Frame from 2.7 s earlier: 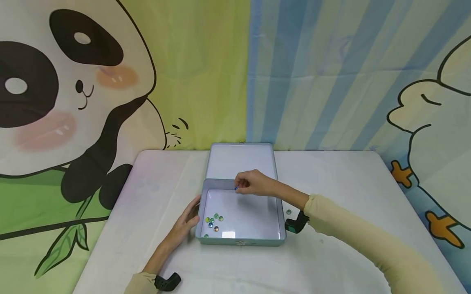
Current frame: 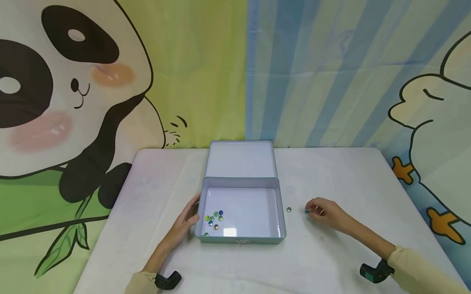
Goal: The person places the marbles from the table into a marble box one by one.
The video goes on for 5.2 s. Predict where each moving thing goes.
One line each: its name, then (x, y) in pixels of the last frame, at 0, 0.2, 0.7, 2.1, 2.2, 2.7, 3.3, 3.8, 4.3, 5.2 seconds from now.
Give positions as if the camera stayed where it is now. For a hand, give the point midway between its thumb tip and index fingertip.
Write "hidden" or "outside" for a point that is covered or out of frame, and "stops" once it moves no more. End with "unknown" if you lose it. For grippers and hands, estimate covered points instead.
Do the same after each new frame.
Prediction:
light blue marble: (307, 212) (306, 211) (304, 209) (294, 198) (291, 198) (259, 195) (227, 196) (220, 197) (221, 198) (225, 230)
right hand: (307, 215) (304, 218) (304, 212) (291, 203) (289, 202) (257, 200) (224, 201) (217, 201) (216, 202) (267, 205)

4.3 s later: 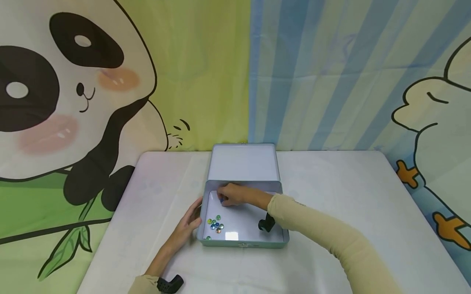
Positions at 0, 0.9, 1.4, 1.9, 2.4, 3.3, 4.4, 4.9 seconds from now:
light blue marble: (223, 201) (226, 234) stops
green glass marble: (292, 213) (292, 213) (292, 213) (292, 214) (293, 215) (286, 193) (228, 198) (220, 198)
right hand: (219, 205) (270, 208) (304, 213) (296, 217) (292, 216) (286, 196) (225, 202) (217, 201)

